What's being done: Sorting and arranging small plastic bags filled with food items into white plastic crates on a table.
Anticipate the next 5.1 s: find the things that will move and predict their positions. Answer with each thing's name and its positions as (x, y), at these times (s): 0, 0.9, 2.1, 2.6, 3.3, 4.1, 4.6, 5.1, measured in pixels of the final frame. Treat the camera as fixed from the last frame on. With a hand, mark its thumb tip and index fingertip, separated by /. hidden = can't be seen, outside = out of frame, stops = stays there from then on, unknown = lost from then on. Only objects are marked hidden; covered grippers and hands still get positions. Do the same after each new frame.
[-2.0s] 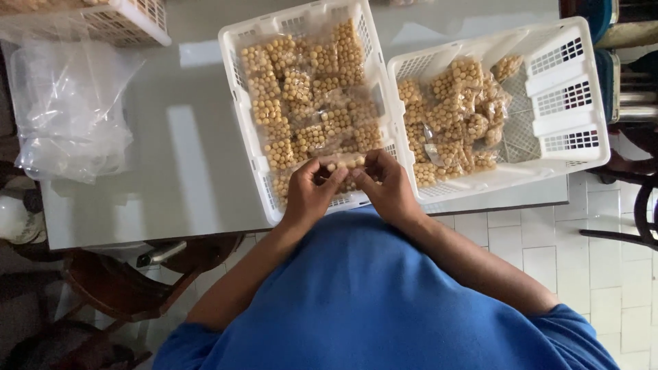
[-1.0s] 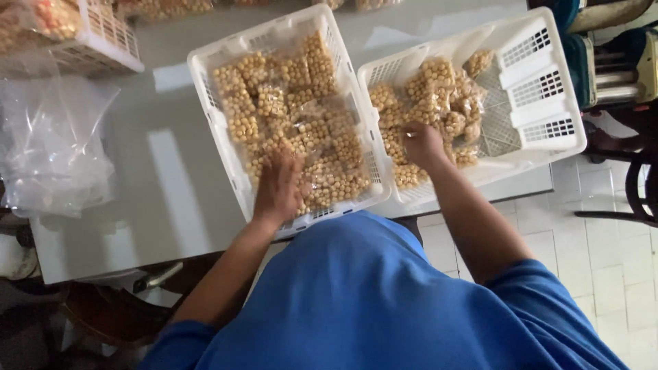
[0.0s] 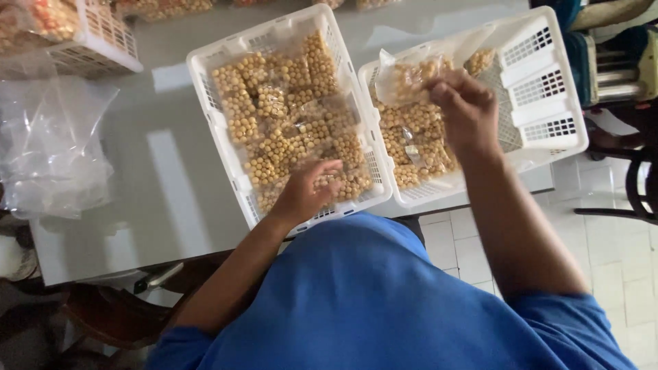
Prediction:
small clear bag of round snacks: (413, 80) (325, 163) (320, 160) (349, 150) (326, 163) (325, 162) (304, 155) (300, 160)
left hand: (338, 182)/(341, 163) (318, 171)/(321, 170) (318, 172)/(317, 174) (321, 180)/(312, 163) (319, 174)/(320, 180) (321, 178)/(316, 174) (304, 170)/(276, 146) (318, 184)/(312, 160)
right hand: (435, 87)/(429, 92) (328, 177)/(331, 177) (337, 168)/(343, 165) (344, 156)/(341, 161) (324, 172)/(330, 176) (326, 172)/(333, 170) (383, 137)/(386, 123) (416, 146)/(417, 138)

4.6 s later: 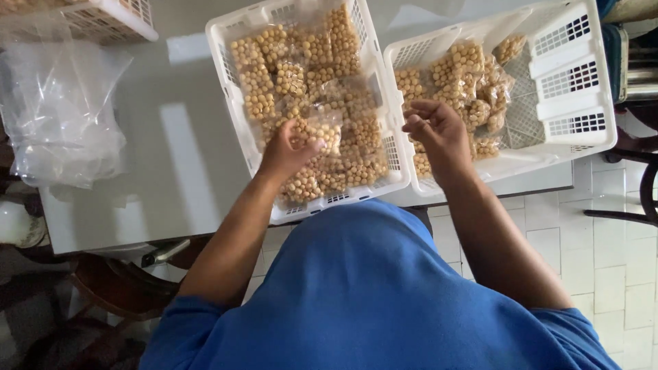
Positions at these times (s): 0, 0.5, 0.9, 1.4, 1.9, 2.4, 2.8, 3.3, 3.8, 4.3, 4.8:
small clear bag of round snacks: (409, 83) (409, 83) (409, 83) (409, 81) (389, 131) (353, 165) (360, 180) (359, 191) (366, 193) (361, 192) (357, 183)
left hand: (324, 148)/(294, 122) (334, 165)/(330, 140) (332, 168)/(325, 139) (325, 174)/(324, 151) (382, 163)/(384, 152) (358, 170)/(353, 160) (351, 177)/(351, 170) (356, 184)/(357, 183) (369, 194)/(354, 195) (371, 194)/(359, 187) (362, 187)/(354, 189)
right hand: (411, 117)/(414, 103) (437, 132)/(438, 124) (417, 111)/(429, 84) (406, 91)/(407, 96) (372, 157)/(379, 148) (364, 166)/(363, 176) (366, 178)/(369, 175) (364, 187)/(366, 181) (373, 182)/(378, 176) (366, 177)/(373, 174) (362, 178)/(367, 181)

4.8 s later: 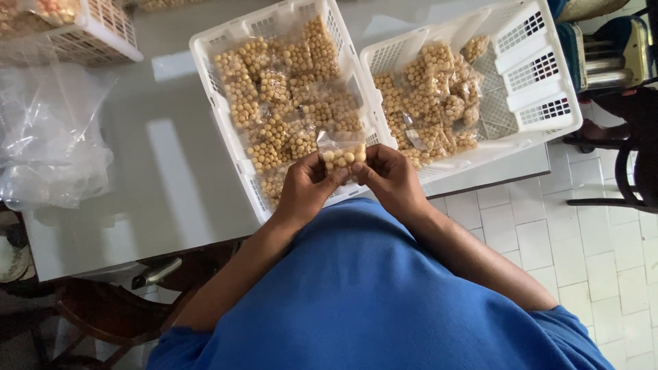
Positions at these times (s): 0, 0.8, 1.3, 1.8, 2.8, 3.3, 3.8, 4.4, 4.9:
small clear bag of round snacks: (342, 155) (346, 158) (345, 159) (347, 160) (344, 156) (342, 155) (341, 154) (342, 150) (266, 80)
left hand: (349, 168)/(342, 172) (348, 165)/(344, 176) (344, 165)/(343, 167) (343, 162)/(340, 162) (344, 163)/(337, 164) (348, 162)/(340, 160) (347, 162)/(342, 159) (346, 163)/(338, 153) (261, 84)/(232, 68)
right hand: (349, 162)/(353, 166) (338, 167)/(344, 157) (328, 169)/(341, 162) (341, 168)/(344, 157) (349, 157)/(349, 151) (347, 160)/(350, 146) (350, 155)/(356, 157) (348, 154)/(351, 147) (373, 133)/(376, 122)

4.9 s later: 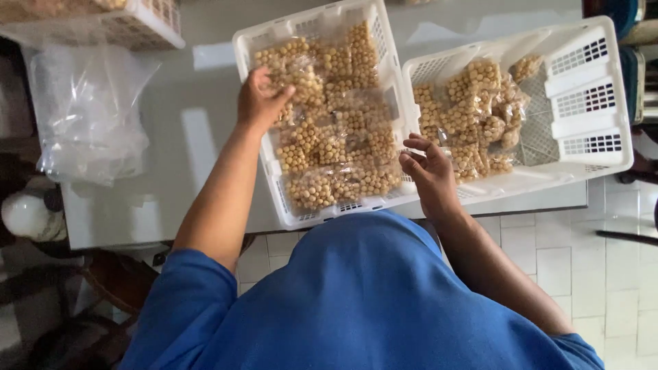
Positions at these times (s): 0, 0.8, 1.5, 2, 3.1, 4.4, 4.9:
small clear bag of round snacks: (460, 116) (463, 112) (413, 152) (371, 173) (364, 166) (352, 169) (363, 167)
left hand: (293, 90)/(265, 70) (328, 154)/(326, 125) (384, 179)/(378, 147) (360, 172)/(362, 164) (361, 172)/(357, 173) (356, 174)/(356, 172) (363, 182)/(359, 179)
right hand: (401, 154)/(406, 142) (451, 126)/(462, 104) (421, 149)/(425, 143) (373, 172)/(379, 166) (370, 176)/(374, 166) (360, 168)/(363, 162) (371, 165)/(372, 156)

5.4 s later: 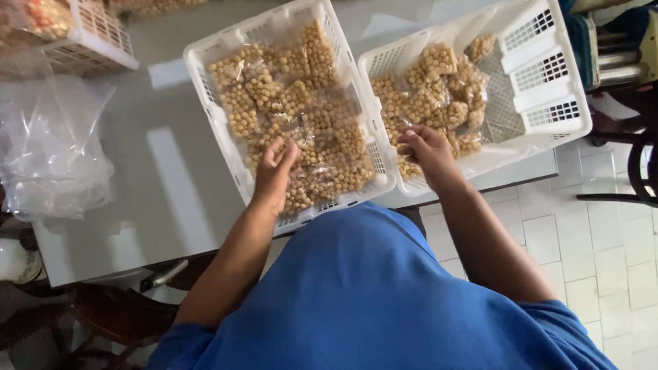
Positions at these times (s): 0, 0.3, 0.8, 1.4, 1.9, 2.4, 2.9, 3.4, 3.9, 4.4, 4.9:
small clear bag of round snacks: hidden hidden (420, 120) (348, 175) (338, 178) (340, 173) (335, 180) (336, 184) (266, 112) (263, 101) (263, 101)
small clear bag of round snacks: hidden hidden hidden (395, 111) (395, 111) (395, 111) (395, 111) (395, 111) (395, 111) (395, 111) (398, 98)
left hand: (294, 144)/(276, 141) (313, 174)/(314, 165) (323, 177)/(323, 167) (349, 188)/(335, 182) (336, 194)/(326, 196) (336, 196)/(326, 189) (339, 199)/(327, 192) (336, 194)/(326, 201) (242, 111)/(225, 111) (304, 189)/(297, 166) (302, 196)/(298, 177)
right hand: (409, 131)/(405, 130) (426, 113)/(428, 116) (419, 118)/(418, 116) (358, 189)/(360, 187) (339, 192)/(354, 194) (343, 183)/(350, 188) (340, 186)/(347, 187) (342, 180)/(344, 179) (369, 165)/(365, 157) (396, 122)/(395, 123) (396, 118)/(395, 106)

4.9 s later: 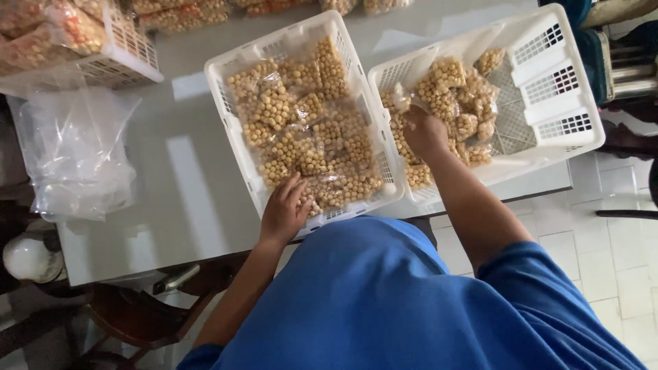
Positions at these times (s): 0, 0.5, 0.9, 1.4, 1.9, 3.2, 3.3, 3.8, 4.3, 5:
small clear bag of round snacks: (404, 106) (376, 152) (338, 173) (334, 177) (331, 175) (338, 175) (340, 175) (337, 109) (336, 97) (336, 97)
left hand: (309, 200)/(306, 182) (359, 190)/(352, 169) (336, 188)/(335, 186) (335, 193)/(328, 197) (332, 189)/(329, 194) (333, 192)/(330, 185) (336, 191)/(333, 186) (325, 111)/(314, 116) (330, 172)/(329, 159) (315, 199)/(317, 187)
right hand: (403, 125)/(402, 114) (377, 160)/(385, 158) (340, 188)/(349, 186) (340, 190)/(349, 190) (340, 184)/(345, 188) (343, 186)/(352, 185) (344, 185)/(353, 185) (384, 168)/(382, 162) (411, 147)/(413, 142) (399, 103)/(398, 98)

